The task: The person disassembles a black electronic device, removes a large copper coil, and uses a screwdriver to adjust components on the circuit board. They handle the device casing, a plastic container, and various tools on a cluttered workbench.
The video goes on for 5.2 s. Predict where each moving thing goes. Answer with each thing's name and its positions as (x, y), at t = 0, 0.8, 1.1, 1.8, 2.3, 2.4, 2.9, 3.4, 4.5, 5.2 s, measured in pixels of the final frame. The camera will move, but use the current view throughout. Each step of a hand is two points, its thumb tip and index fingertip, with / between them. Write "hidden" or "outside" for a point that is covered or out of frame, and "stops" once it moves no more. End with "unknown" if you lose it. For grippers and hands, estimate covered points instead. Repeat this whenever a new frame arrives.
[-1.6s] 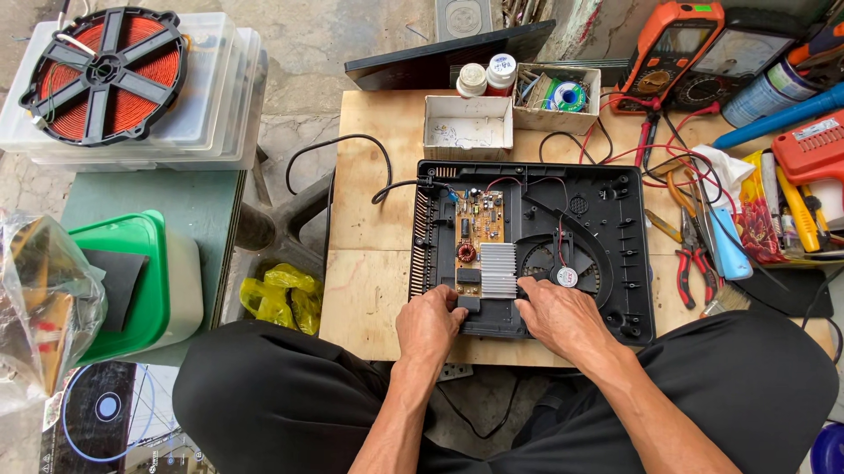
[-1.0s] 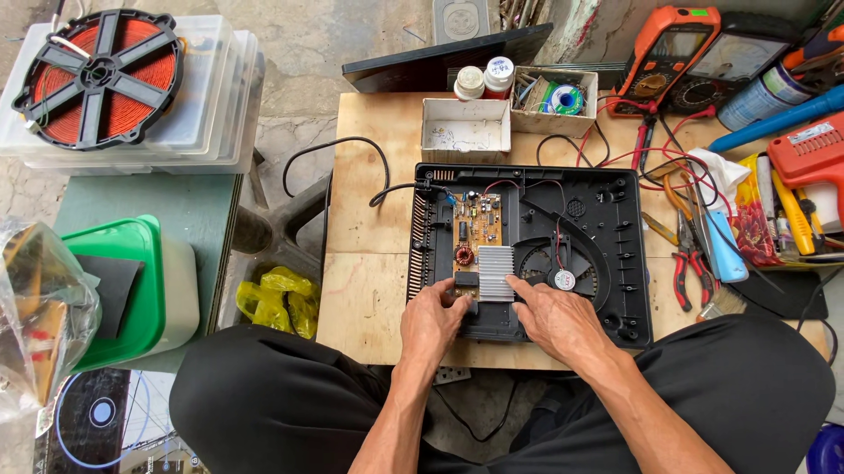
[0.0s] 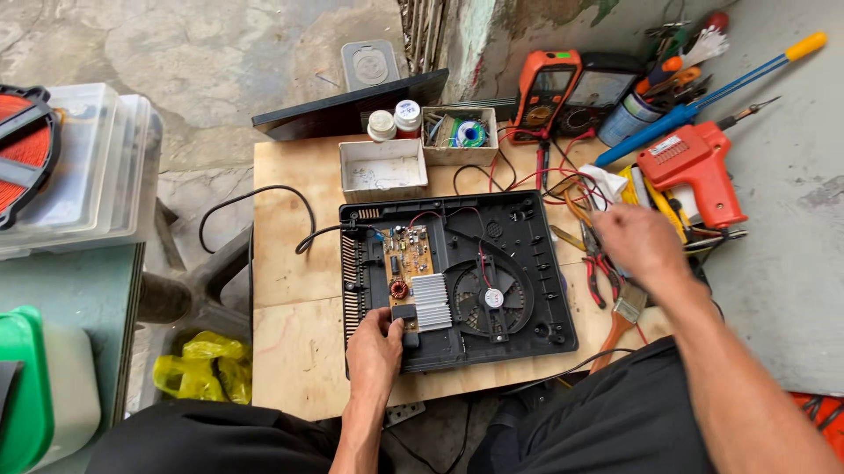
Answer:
left hand: (397, 319)/(390, 312) (395, 313)/(392, 313) (394, 313)/(392, 312) (396, 313)/(391, 312) (396, 313)/(389, 311) (396, 313)/(388, 311) (400, 316)/(387, 312) (399, 318)/(389, 313) (446, 311)/(426, 273) (433, 336)/(409, 270)
right hand: (594, 213)/(613, 246) (565, 231)/(560, 231) (554, 232)/(551, 233) (514, 322)/(500, 315) (515, 340)/(506, 333) (513, 339)/(504, 334) (469, 274)/(465, 282) (421, 222)/(416, 228) (407, 233)/(414, 225) (411, 224)/(422, 227)

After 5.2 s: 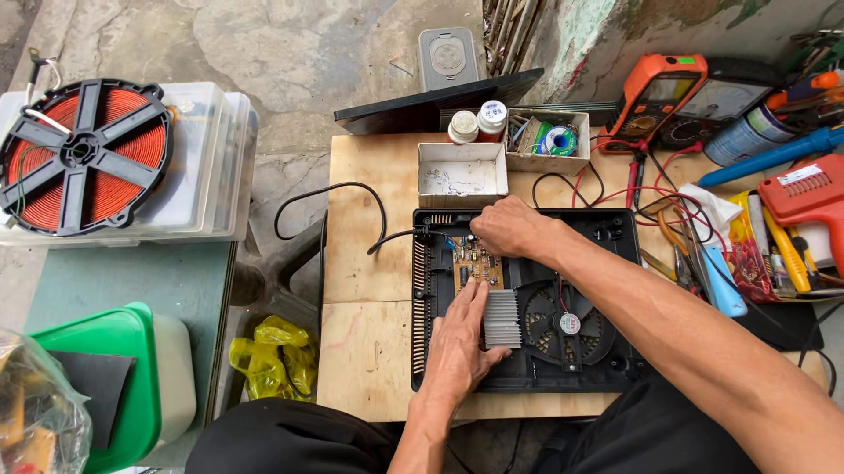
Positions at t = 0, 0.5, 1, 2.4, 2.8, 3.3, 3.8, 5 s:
left hand: (503, 354)/(484, 284) (500, 349)/(484, 287) (506, 348)/(493, 290) (508, 350)/(492, 291) (489, 280)/(485, 265) (485, 231)/(482, 213) (492, 235)/(488, 238) (505, 270)/(485, 268)
right hand: (486, 231)/(497, 235) (484, 230)/(491, 233) (488, 232)/(495, 234) (568, 230)/(565, 227) (635, 272)/(625, 264) (640, 272)/(637, 277) (643, 271)/(641, 281) (622, 291)/(623, 296)

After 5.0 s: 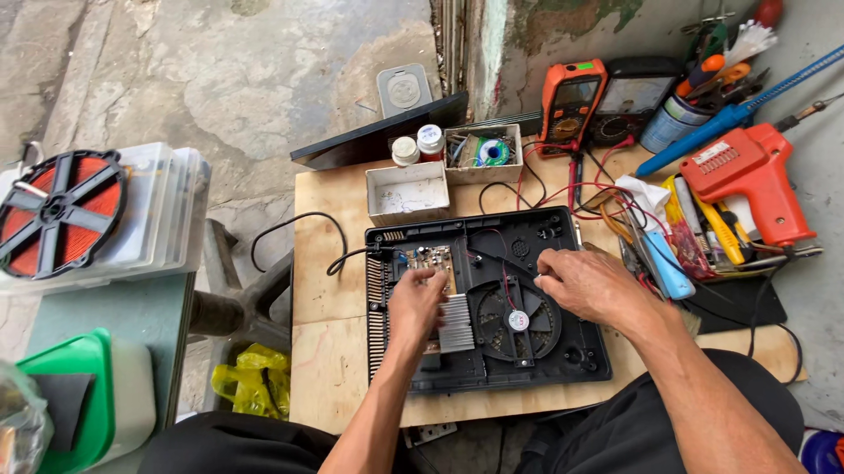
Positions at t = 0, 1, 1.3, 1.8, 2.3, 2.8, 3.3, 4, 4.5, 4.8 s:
black induction cooker casing: (483, 299) (483, 299) (483, 299) (483, 299) (479, 302) (479, 291) (463, 303) (464, 306) (456, 316) (468, 319)
left hand: (446, 275)/(435, 277) (439, 339)/(413, 319) (439, 339)/(413, 319) (430, 337)/(415, 320) (393, 319)/(384, 305) (367, 320)/(379, 338) (348, 325)/(356, 349) (344, 319)/(359, 320) (320, 324)/(349, 350) (321, 326)/(349, 356)
right hand: (544, 281)/(550, 286) (569, 288)/(574, 277) (580, 286)/(585, 280) (587, 281)/(597, 294) (573, 269)/(590, 264) (584, 256)/(590, 268) (578, 286)/(583, 270) (555, 287)/(580, 277) (578, 286)/(577, 301) (601, 289)/(594, 305)

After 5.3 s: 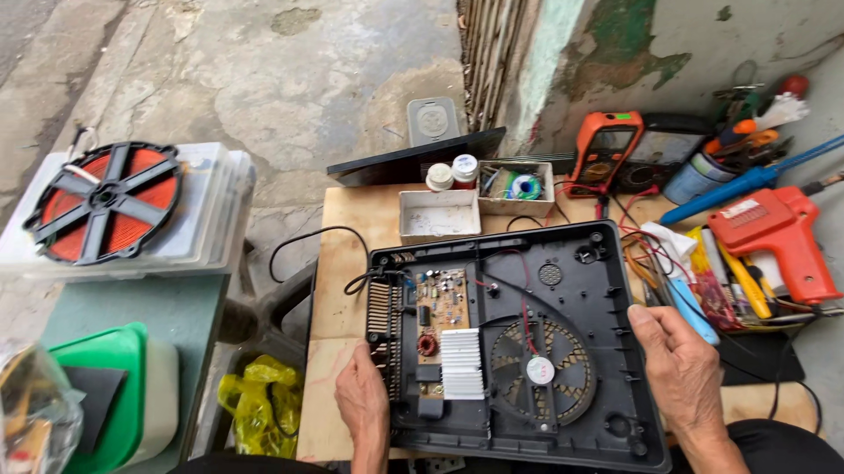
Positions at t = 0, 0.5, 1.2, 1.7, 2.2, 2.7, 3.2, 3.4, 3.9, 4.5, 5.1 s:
black induction cooker casing: (508, 348) (498, 334) stops
purple-handled screwdriver: (613, 302) (613, 302) (608, 296) (643, 296) (583, 314) (497, 272) (486, 248) (484, 245) (484, 245) (479, 247) (469, 249)
left hand: (357, 343)/(380, 366) (376, 350)/(383, 342) (382, 345)/(391, 332) (384, 342)/(385, 331) (407, 370)/(411, 354) (437, 383)/(434, 383) (431, 373)/(430, 383) stops
right hand: (636, 314)/(637, 330) (587, 316)/(613, 315) (611, 319)/(600, 320) (640, 315)/(650, 318) (585, 302)/(600, 289) (479, 264)/(493, 253) (471, 243)/(481, 235) (469, 242)/(479, 233) (468, 239)/(478, 232) (469, 249)/(467, 235) (455, 238)/(475, 229)

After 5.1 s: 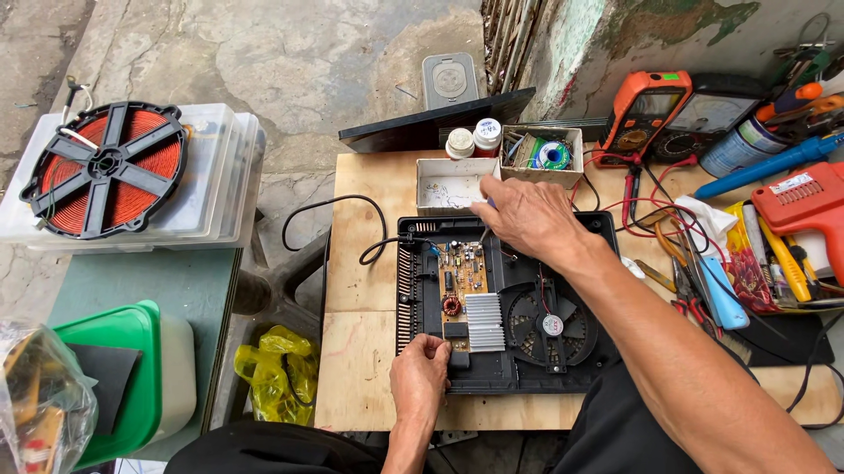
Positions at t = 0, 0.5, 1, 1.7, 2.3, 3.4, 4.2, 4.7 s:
purple-handled screwdriver: (489, 217) (486, 226) (482, 217) (491, 216) (500, 214) (595, 171) (651, 199) (556, 266)
left hand: (445, 343)/(447, 355) (443, 343)/(447, 354) (446, 269)/(445, 257) (490, 230)/(479, 226) (474, 240)/(480, 228) (502, 244)/(500, 245) (535, 252)/(537, 243) (464, 351)/(441, 327)
right hand: (476, 206)/(497, 196) (479, 208)/(471, 201) (481, 217)/(471, 206) (472, 196)/(476, 199) (503, 215)/(488, 201) (589, 169)/(593, 152) (645, 202)/(656, 179) (545, 258)/(553, 244)

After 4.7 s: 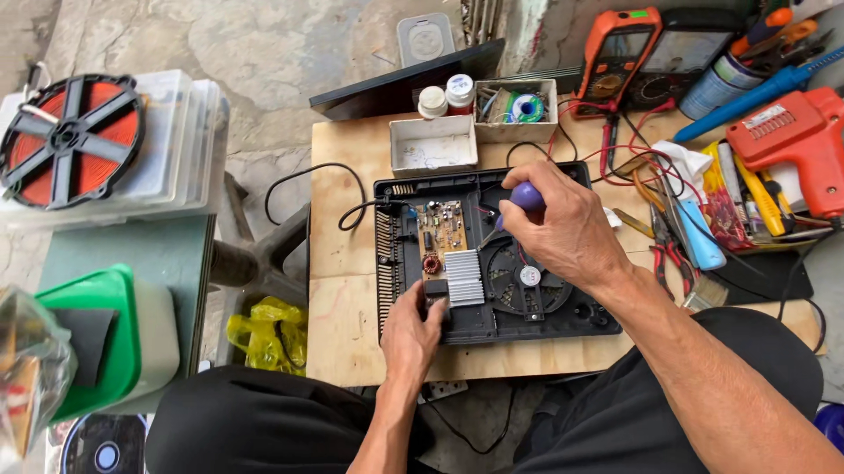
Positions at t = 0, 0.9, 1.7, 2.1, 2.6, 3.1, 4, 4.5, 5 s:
purple-handled screwdriver: (514, 208) (452, 269) (446, 273) (433, 304) (418, 302) hidden hidden (428, 306) hidden
left hand: (443, 306)/(421, 285) (420, 308)/(424, 289) (420, 308)/(425, 290) (422, 307)/(429, 290) (422, 311)/(427, 291) (439, 313)/(446, 311) stops
right hand: (504, 201)/(510, 186) (443, 271)/(440, 264) (439, 275)/(434, 271) (439, 307)/(419, 304) (414, 305)/(449, 309) (437, 317)/(426, 330) (432, 305)/(427, 309) (440, 307)/(429, 306) (442, 306)/(431, 307)

